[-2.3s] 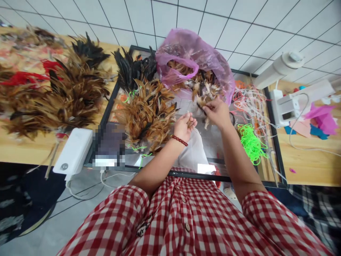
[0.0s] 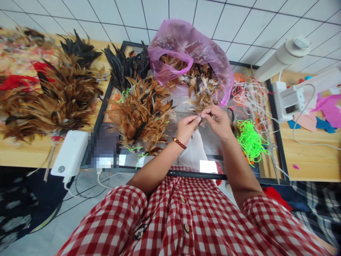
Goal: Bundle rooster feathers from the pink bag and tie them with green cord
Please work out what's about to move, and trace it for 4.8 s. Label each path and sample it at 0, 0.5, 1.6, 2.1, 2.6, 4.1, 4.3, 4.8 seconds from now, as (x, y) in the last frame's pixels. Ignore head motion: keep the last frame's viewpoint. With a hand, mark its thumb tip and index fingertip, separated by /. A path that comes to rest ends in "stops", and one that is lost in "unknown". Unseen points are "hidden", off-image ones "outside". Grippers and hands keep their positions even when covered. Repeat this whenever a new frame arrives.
small bunch of brown feathers: (198, 120) (200, 122) (196, 121) (206, 128) (206, 123) (192, 120) (195, 120) (200, 123)
left hand: (204, 117)/(202, 118) (204, 121)/(203, 124) (202, 116)/(199, 119) (214, 124)/(211, 128) (212, 122)/(209, 127) (197, 112)/(194, 112) (201, 114)/(197, 115) (206, 119)/(202, 124)
right hand: (201, 114)/(201, 117) (205, 110)/(207, 115) (216, 116)/(217, 121) (224, 145)/(221, 138) (204, 119)/(206, 122) (194, 122)/(195, 123) (198, 115)/(199, 115) (201, 119)/(199, 116)

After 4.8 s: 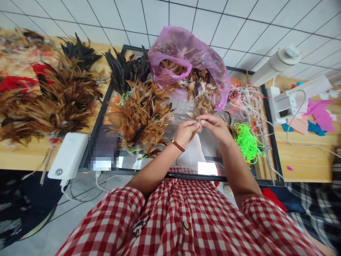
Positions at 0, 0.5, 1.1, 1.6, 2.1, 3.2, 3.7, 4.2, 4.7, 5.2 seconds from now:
small bunch of brown feathers: (199, 126) (199, 125) (201, 130) (186, 124) (191, 123) (188, 123) (191, 124) (196, 126) (197, 129) (191, 126)
left hand: (205, 122)/(201, 127) (204, 122)/(201, 127) (208, 124)/(204, 130) (186, 110)/(186, 114) (192, 113)/(190, 115) (188, 113)/(187, 116) (192, 113)/(190, 119) (199, 116)/(198, 121) (202, 118)/(200, 123) (192, 113)/(190, 117)
right hand: (200, 122)/(198, 120) (203, 121)/(196, 116) (203, 120)/(203, 125) (197, 113)/(194, 115) (192, 121)/(192, 123) (191, 119)/(191, 122) (192, 117)/(192, 118) (196, 116)/(196, 116) (197, 113)/(199, 116) (195, 112)/(193, 113)

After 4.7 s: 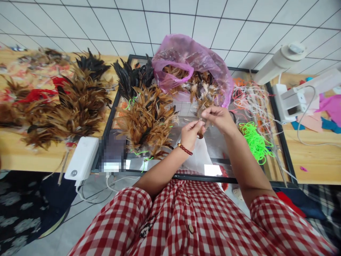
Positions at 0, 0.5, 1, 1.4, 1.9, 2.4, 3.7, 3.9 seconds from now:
small bunch of brown feathers: (201, 129) (195, 127) (194, 124) (203, 131) (196, 125) (195, 127) (199, 128) (199, 129)
left hand: (205, 119)/(204, 124) (195, 114)/(193, 118) (196, 115)/(194, 118) (206, 122)/(205, 127) (196, 115)/(194, 118) (194, 114)/(194, 121) (199, 117)/(198, 121) (199, 116)/(198, 121)
right hand: (200, 114)/(202, 117) (198, 113)/(197, 114) (197, 120)/(197, 121) (193, 120)/(190, 120) (197, 121)/(197, 124) (229, 128)/(227, 128) (281, 152)/(279, 148) (282, 152)/(282, 149)

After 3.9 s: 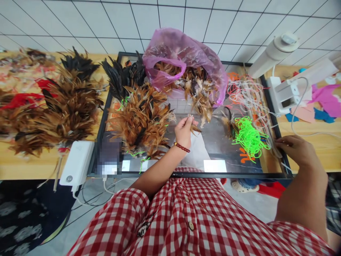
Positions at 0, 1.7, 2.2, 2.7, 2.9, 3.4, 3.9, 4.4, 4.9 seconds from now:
small bunch of brown feathers: (194, 127) (195, 126) (196, 124) (198, 128) (201, 128) (205, 131) (207, 131) (208, 134) (210, 136)
blue thread snips: hidden hidden (224, 126) (212, 125) (213, 125) (215, 130) (225, 133) (220, 132) (224, 136)
left hand: (194, 114)/(193, 119) (194, 115)/(193, 119) (197, 116)/(196, 119) (202, 121)/(202, 122) (204, 125)/(205, 125) (209, 128)/(209, 131) (211, 128)/(210, 132) (209, 132)/(211, 136) (212, 135)/(213, 139)

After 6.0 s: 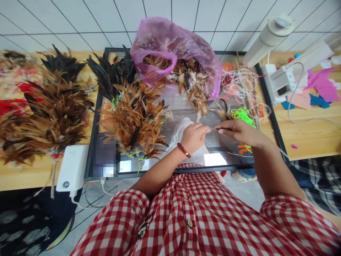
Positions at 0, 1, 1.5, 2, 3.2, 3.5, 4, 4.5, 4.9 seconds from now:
small bunch of brown feathers: (207, 131) (205, 128) (206, 131) (187, 120) (197, 122) (190, 120) (187, 109) (180, 102) (179, 104)
left hand: (208, 130)/(210, 132) (211, 124)/(208, 128) (213, 126)/(210, 131) (186, 107)/(188, 112) (202, 115)/(200, 123) (191, 109)/(191, 114) (184, 96)/(186, 102) (178, 94)/(180, 97) (176, 92)/(178, 97)
right hand: (217, 131)/(212, 132) (207, 121)/(208, 123) (208, 122)/(209, 126) (201, 116)/(199, 119) (196, 114)/(198, 117) (193, 99)/(196, 101) (205, 102)/(204, 100) (193, 100)/(191, 101) (192, 103)/(188, 101)

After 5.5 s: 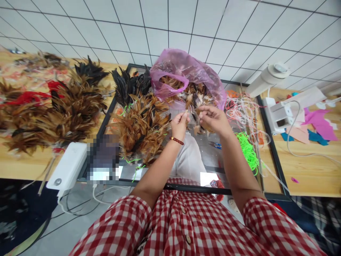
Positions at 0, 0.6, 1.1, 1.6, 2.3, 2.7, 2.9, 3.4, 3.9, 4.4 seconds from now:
small bunch of brown feathers: (187, 117) (194, 121) (187, 119) (190, 119) (195, 121) (188, 120) (187, 120) (190, 117) (191, 122) (198, 124)
left hand: (188, 111)/(189, 115) (198, 115)/(197, 119) (189, 110)/(188, 114) (192, 114)/(191, 115) (198, 116)/(197, 121) (190, 111)/(190, 115) (187, 111)/(188, 115) (190, 113)/(191, 115) (194, 114)/(193, 117) (201, 118)/(198, 126)
right hand: (198, 117)/(199, 112) (196, 115)/(194, 115) (196, 127)/(198, 129) (191, 119)/(195, 123) (194, 115)/(193, 114) (197, 123)/(193, 122) (192, 128)/(188, 127) (197, 117)/(199, 117) (189, 122)/(197, 117) (196, 119)/(197, 120)

